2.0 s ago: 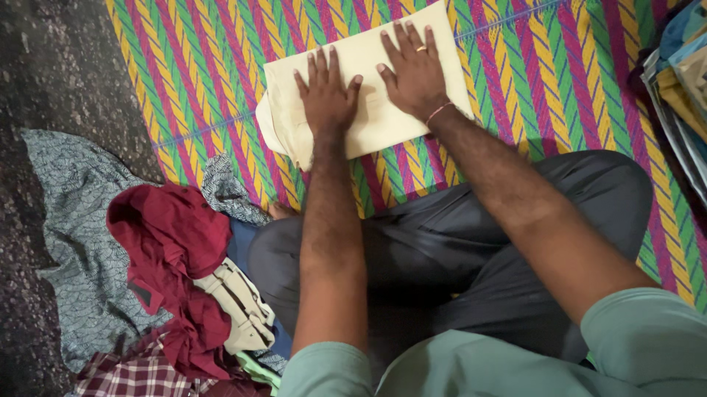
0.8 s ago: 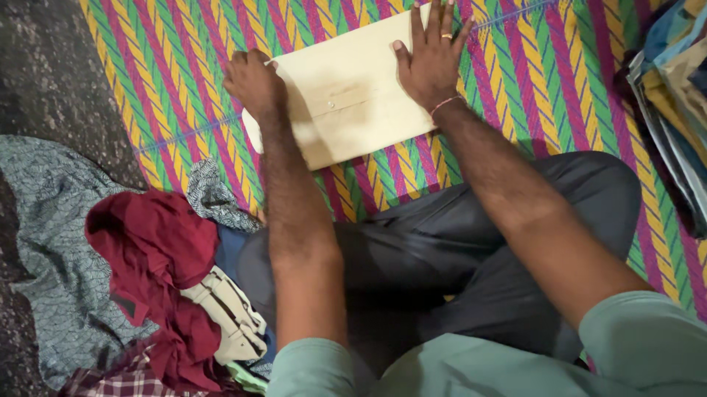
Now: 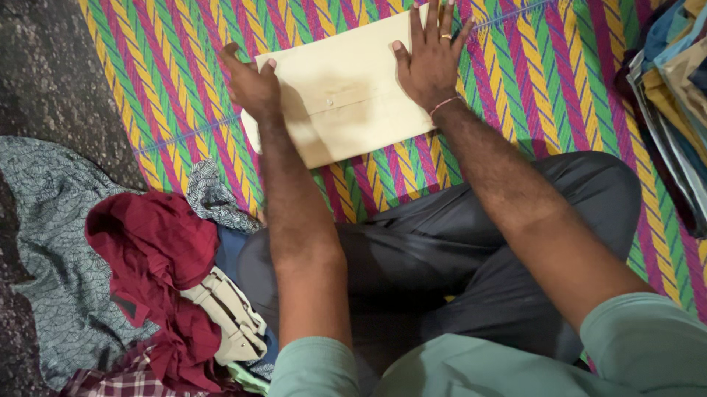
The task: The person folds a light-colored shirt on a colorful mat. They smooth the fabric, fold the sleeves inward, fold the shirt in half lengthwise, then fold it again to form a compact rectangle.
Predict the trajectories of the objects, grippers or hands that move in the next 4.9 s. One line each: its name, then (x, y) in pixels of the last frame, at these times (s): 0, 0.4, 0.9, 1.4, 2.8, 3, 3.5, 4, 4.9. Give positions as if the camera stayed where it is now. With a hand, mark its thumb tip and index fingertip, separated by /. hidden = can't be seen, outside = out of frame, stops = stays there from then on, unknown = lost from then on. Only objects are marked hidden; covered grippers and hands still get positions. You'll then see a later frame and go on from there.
left hand: (273, 64)/(235, 48) (276, 67)/(238, 55) (342, 62)/(329, 41) (354, 76)/(331, 47) (343, 74)/(329, 45) (343, 75)/(330, 46) (342, 75)/(328, 47) (337, 77)/(317, 50) (355, 61)/(321, 36)
right hand: (397, 43)/(417, 7) (397, 43)/(418, 7) (374, 64)/(380, 22) (375, 66)/(382, 30) (388, 49)/(403, 14) (373, 55)/(387, 14) (381, 55)/(392, 19) (415, 34)/(447, 5) (392, 49)/(400, 16)

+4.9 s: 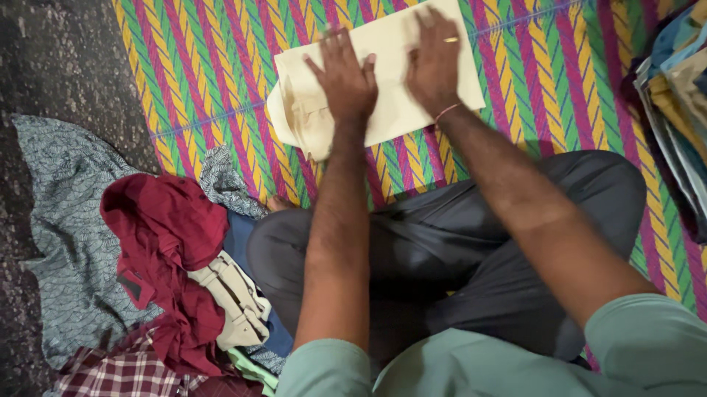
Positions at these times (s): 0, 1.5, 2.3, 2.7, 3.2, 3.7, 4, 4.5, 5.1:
left hand: (373, 56)/(342, 29) (380, 74)/(357, 46) (357, 57)/(328, 34) (362, 61)/(337, 35) (314, 53)/(297, 37) (298, 45)/(287, 41) (298, 43)/(277, 53) (298, 52)/(278, 52) (305, 42)/(280, 33)
right hand: (411, 46)/(421, 14) (384, 74)/(376, 43) (399, 41)/(408, 4) (389, 54)/(389, 22) (424, 22)/outside (424, 25)/(439, 3) (424, 24)/(439, 3) (424, 26)/outside (418, 27)/outside

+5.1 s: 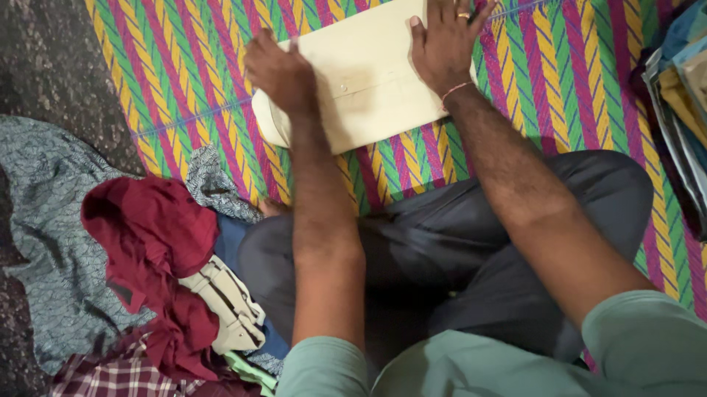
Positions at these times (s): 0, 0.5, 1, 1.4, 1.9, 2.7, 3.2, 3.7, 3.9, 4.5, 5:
left hand: (296, 41)/(269, 33) (358, 61)/(333, 35) (369, 60)/(334, 34) (358, 84)/(335, 58) (393, 98)/(359, 74) (339, 110)/(300, 105) (375, 82)/(346, 52) (390, 77)/(354, 50) (403, 98)/(377, 69) (394, 100)/(366, 83) (395, 98)/(365, 74)
right hand: (413, 22)/outside (377, 62)/(373, 29) (393, 47)/(401, 8) (414, 54)/(423, 18) (403, 91)/(405, 49) (450, 69)/(466, 31) (386, 83)/(382, 49) (400, 75)/(398, 41) (393, 98)/(390, 62) (389, 98)/(398, 54) (392, 99)/(387, 62)

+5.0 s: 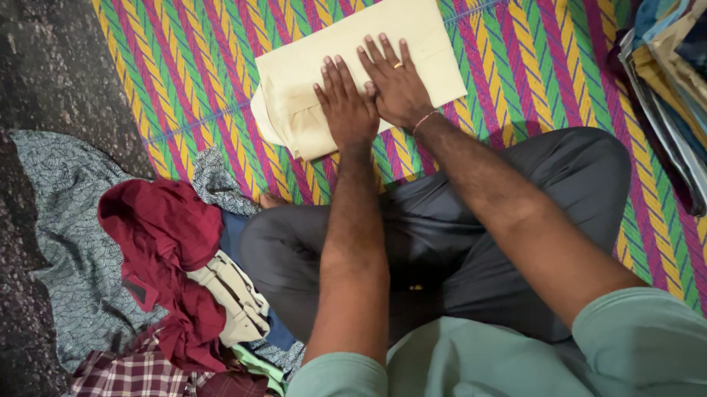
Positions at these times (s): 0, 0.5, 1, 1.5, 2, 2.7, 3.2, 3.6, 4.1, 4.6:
cream collared shirt: (359, 72) (359, 72) (359, 72) (359, 72) (359, 72) (355, 76) (354, 155) (395, 151) (362, 83) (374, 81)
left hand: (371, 83)/(339, 60) (323, 89)/(284, 77) (359, 72)/(321, 47) (343, 61)/(314, 32) (307, 50)/(269, 36) (364, 62)/(320, 55) (359, 120)/(378, 108) (352, 123)/(374, 110) (274, 110)/(289, 72) (286, 130)/(285, 142)
right hand: (368, 84)/(361, 47) (412, 55)/(424, 15) (379, 63)/(382, 40) (362, 46)/(362, 13) (406, 1)/outside (402, 40)/(418, 20) (365, 247)/(347, 229) (458, 274)/(431, 256) (468, 115)/(452, 106) (472, 89)/(480, 78)

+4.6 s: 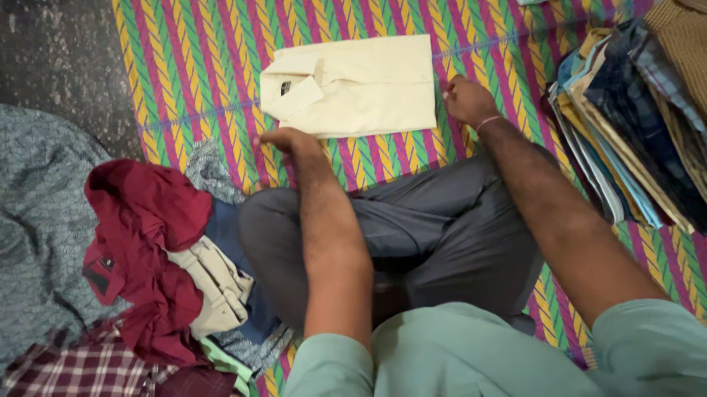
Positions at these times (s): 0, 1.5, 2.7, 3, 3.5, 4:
cream collared shirt: (350, 87) (350, 87) (350, 87) (350, 87) (350, 87) (366, 88)
left hand: (277, 114)/(271, 130) (348, 86)/(347, 83) (368, 54)/(346, 23) (360, 64)/(334, 35) (327, 55)/(291, 40) (415, 127)/(422, 140)
right hand: (445, 96)/(451, 88) (381, 87)/(401, 54) (399, 57)/(412, 23) (382, 63)/(393, 28) (436, 55)/(460, 50) (427, 68)/(430, 57)

